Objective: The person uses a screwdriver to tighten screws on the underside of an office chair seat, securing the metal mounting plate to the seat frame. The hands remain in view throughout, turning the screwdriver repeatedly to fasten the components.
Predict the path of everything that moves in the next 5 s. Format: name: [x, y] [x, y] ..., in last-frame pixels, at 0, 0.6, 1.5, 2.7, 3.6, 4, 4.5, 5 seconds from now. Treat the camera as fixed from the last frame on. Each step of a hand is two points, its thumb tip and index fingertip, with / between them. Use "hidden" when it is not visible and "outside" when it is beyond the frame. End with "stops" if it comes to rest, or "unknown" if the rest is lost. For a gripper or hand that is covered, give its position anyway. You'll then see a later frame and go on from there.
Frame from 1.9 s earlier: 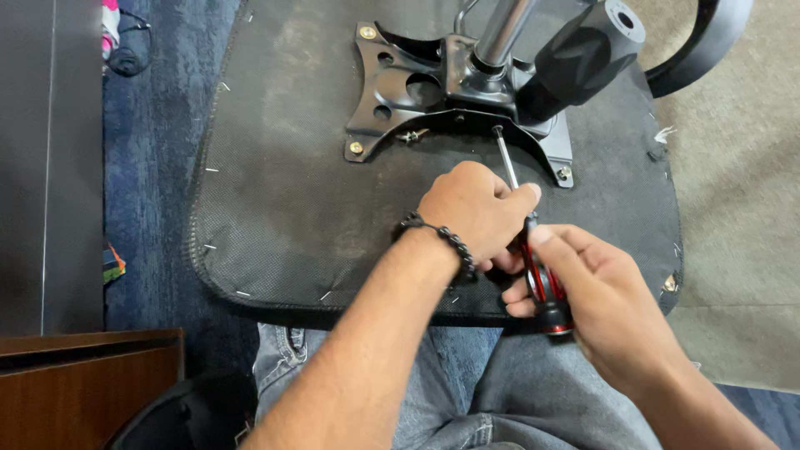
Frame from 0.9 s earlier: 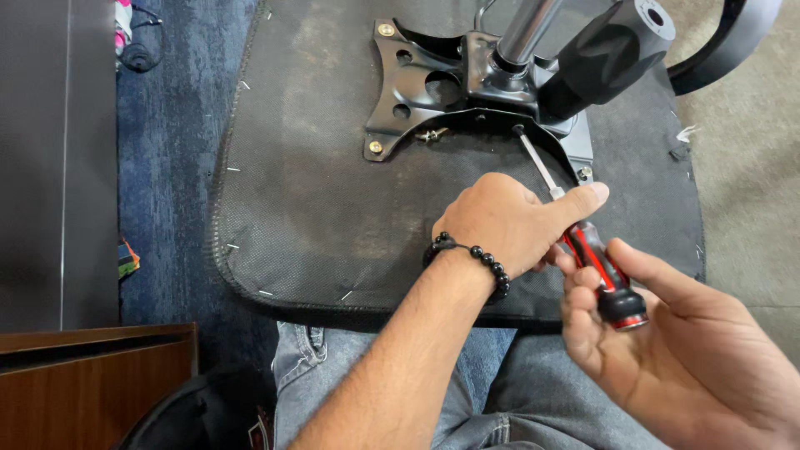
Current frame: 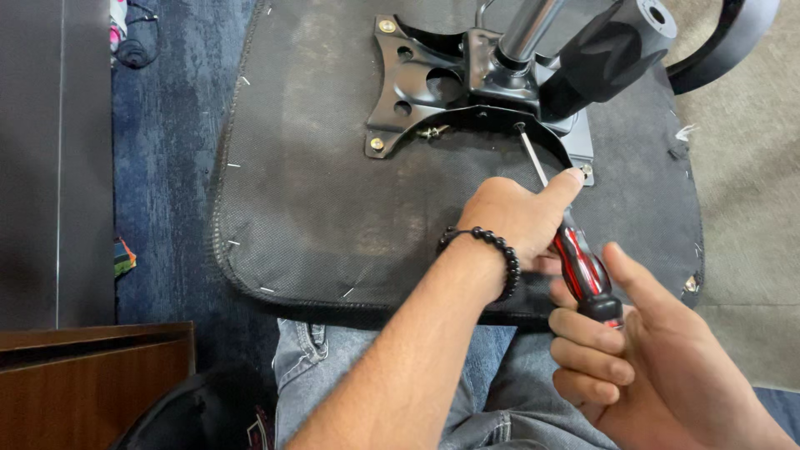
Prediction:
red and black screwdriver: [570, 245] [578, 247] [558, 262] [536, 220] [555, 239] [552, 243] [557, 249] [561, 238]
left hand: [580, 167]/[570, 228] [603, 195]/[563, 249] [571, 169]/[555, 229] [579, 223]/[522, 227] [615, 356]/[521, 154] [607, 350]/[523, 155] [606, 353]/[527, 163] [605, 349]/[519, 160]
right hand: [605, 254]/[551, 284] [631, 254]/[570, 291] [591, 253]/[542, 296] [567, 240]/[541, 231] [571, 221]/[532, 241] [565, 226]/[530, 253] [559, 222]/[525, 257] [575, 218]/[530, 266]

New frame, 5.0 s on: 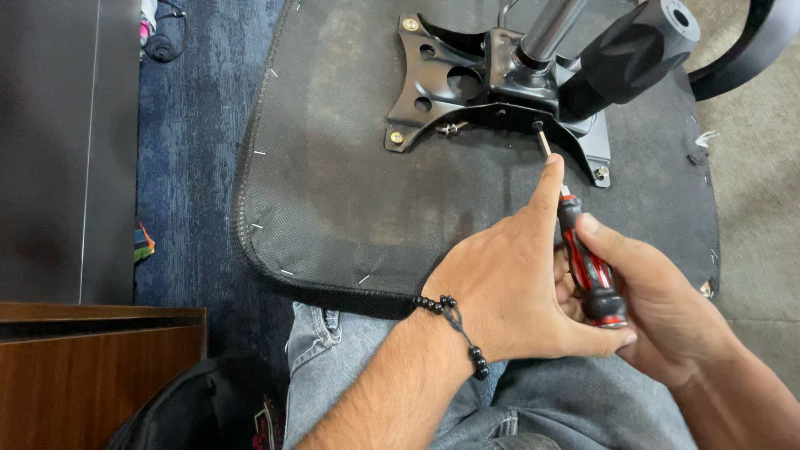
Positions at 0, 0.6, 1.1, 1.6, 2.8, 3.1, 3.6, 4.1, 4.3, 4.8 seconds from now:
left hand: [620, 345]/[539, 160] [614, 345]/[541, 182] [644, 290]/[542, 184] [645, 357]/[555, 171] [633, 359]/[552, 182] [629, 352]/[554, 183] [636, 352]/[545, 180] [623, 346]/[554, 178] [622, 349]/[544, 181] [626, 343]/[545, 179]
right hand: [593, 219]/[546, 265] [603, 218]/[560, 250] [602, 225]/[565, 263] [603, 225]/[558, 239] [603, 221]/[558, 249] [601, 222]/[562, 257] [608, 218]/[563, 247] [603, 234]/[565, 248] [598, 225]/[559, 242] [599, 221]/[559, 263]

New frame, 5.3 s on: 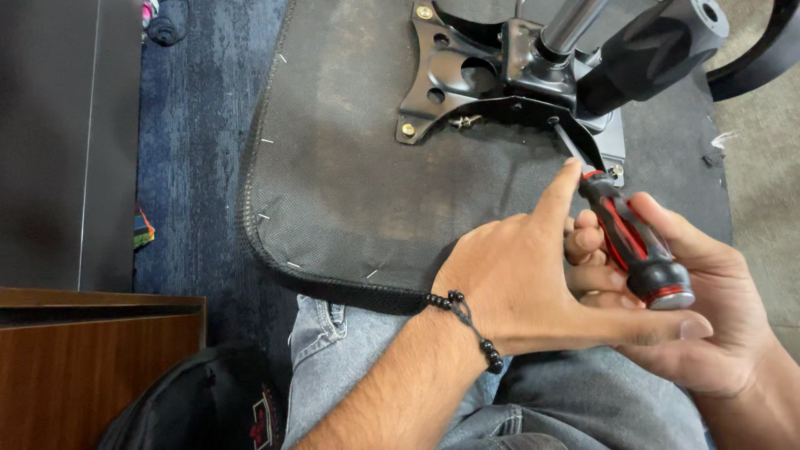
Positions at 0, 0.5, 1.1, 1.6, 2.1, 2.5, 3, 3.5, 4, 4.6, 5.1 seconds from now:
red and black screwdriver: [614, 212] [605, 223] [604, 224] [606, 217] [602, 225] [726, 238] [767, 206] [781, 119] [732, 79] [774, 119] [763, 114]
left hand: [659, 323]/[557, 166] [660, 352]/[571, 171] [654, 354]/[570, 171] [660, 326]/[559, 172] [647, 330]/[581, 210] [624, 213]/[613, 169] [638, 186]/[632, 178] [637, 171]/[621, 177] [637, 166]/[619, 173] [626, 174]/[613, 174] [651, 166]/[646, 150]
right hand: [653, 205]/[597, 227] [637, 208]/[581, 240] [639, 221]/[588, 244] [637, 203]/[582, 217] [620, 265]/[593, 248] [746, 275]/[771, 232] [793, 225]/outside outside outside outside outside

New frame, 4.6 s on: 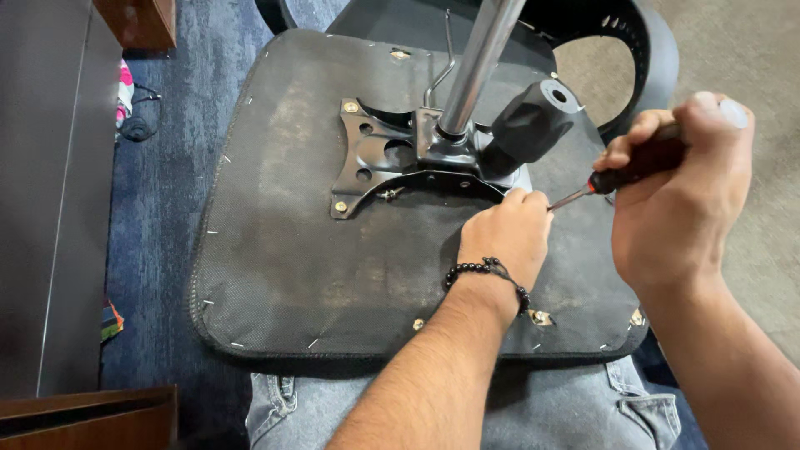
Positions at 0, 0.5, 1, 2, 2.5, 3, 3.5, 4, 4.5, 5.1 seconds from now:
red and black screwdriver: [628, 170] [621, 166] [626, 148] [655, 165] [605, 140] [608, 159] [618, 160] [609, 165] [628, 148] [628, 150]
left hand: [546, 216]/[537, 216] [559, 210]/[556, 195] [567, 202]/[544, 205] [556, 219]/[537, 183] [556, 207]/[549, 197] [557, 201]/[549, 205] [569, 200]/[562, 184] [563, 203]/[555, 200] [564, 201]/[547, 203] [566, 202]/[555, 208]
right hand: [708, 113]/[679, 127] [708, 104]/[673, 141] [721, 83]/[696, 74] [758, 110]/[730, 129] [694, 83]/[659, 109] [697, 73]/[652, 126] [703, 80]/[660, 112] [681, 90]/[655, 103] [597, 163]/[612, 163] [594, 162]/[612, 153]

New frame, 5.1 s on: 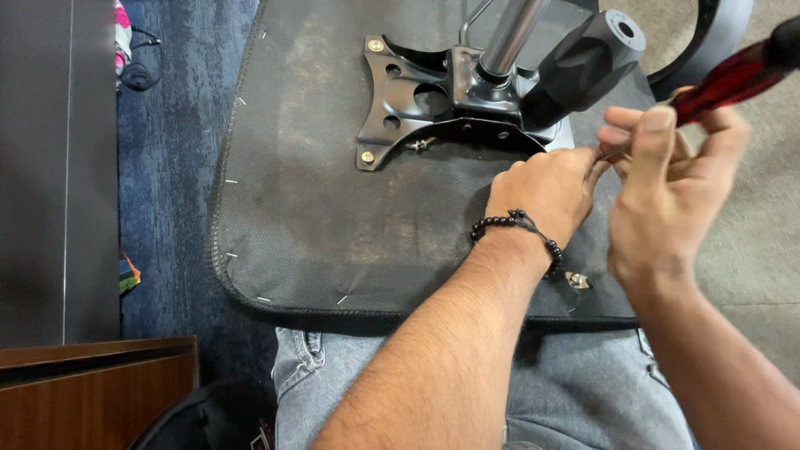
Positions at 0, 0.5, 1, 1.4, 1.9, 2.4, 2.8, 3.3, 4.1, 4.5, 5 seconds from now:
red and black screwdriver: [700, 100] [689, 118] [683, 116] [672, 132] [685, 122] [671, 120] [700, 128] [662, 137] [675, 104] [698, 133] [671, 91]
left hand: [609, 163]/[592, 171] [612, 163]/[592, 166] [612, 158]/[610, 156] [625, 169]/[599, 162] [618, 162]/[590, 162] [608, 171]/[599, 159] [613, 163]/[593, 165] [596, 171]/[597, 165] [594, 166]/[600, 148] [610, 168]/[598, 169] [602, 161]/[589, 163]
right hand: [659, 114]/[676, 106] outside/[750, 100] outside/[764, 75] outside/[753, 80] outside/[753, 102] outside/[728, 99] outside/[756, 98] outside/[758, 98] [793, 43]/[718, 84] outside/[746, 89] [755, 38]/[705, 51]

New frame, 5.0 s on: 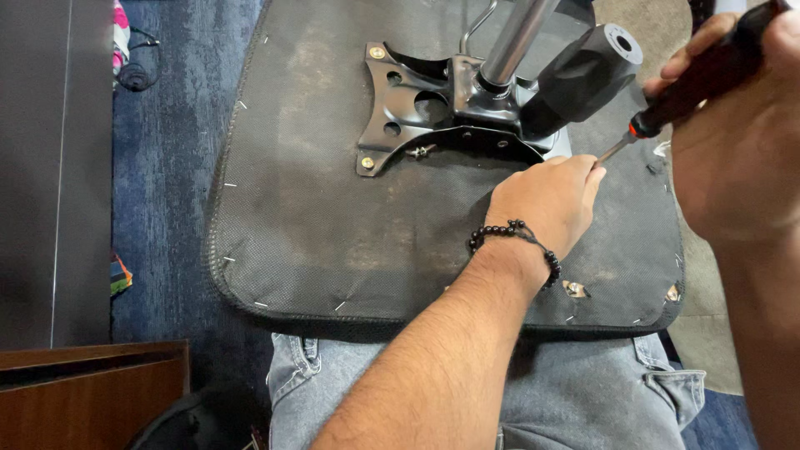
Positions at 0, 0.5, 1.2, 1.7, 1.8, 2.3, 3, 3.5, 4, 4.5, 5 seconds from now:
red and black screwdriver: [670, 105] [683, 116] [671, 110] [683, 116] [682, 111] [691, 115] [699, 124] [686, 107] [691, 136] [693, 129] [689, 120]
left hand: [600, 171]/[587, 173] [596, 175]/[591, 173] [593, 176]/[589, 171] [595, 175]/[592, 174] [595, 175]/[591, 172] [593, 176]/[590, 174] [617, 172]/[594, 174] [605, 172]/[591, 171] [599, 177]/[590, 179] stops
right hand: [753, 55]/[703, 67] [755, 47]/[712, 55] [774, 85]/[721, 79] outside/[746, 60] outside/[750, 58] outside/[766, 61] outside/[766, 64] outside/[761, 60] [791, 67]/[761, 101] outside/[787, 64] [795, 78]/[756, 84]

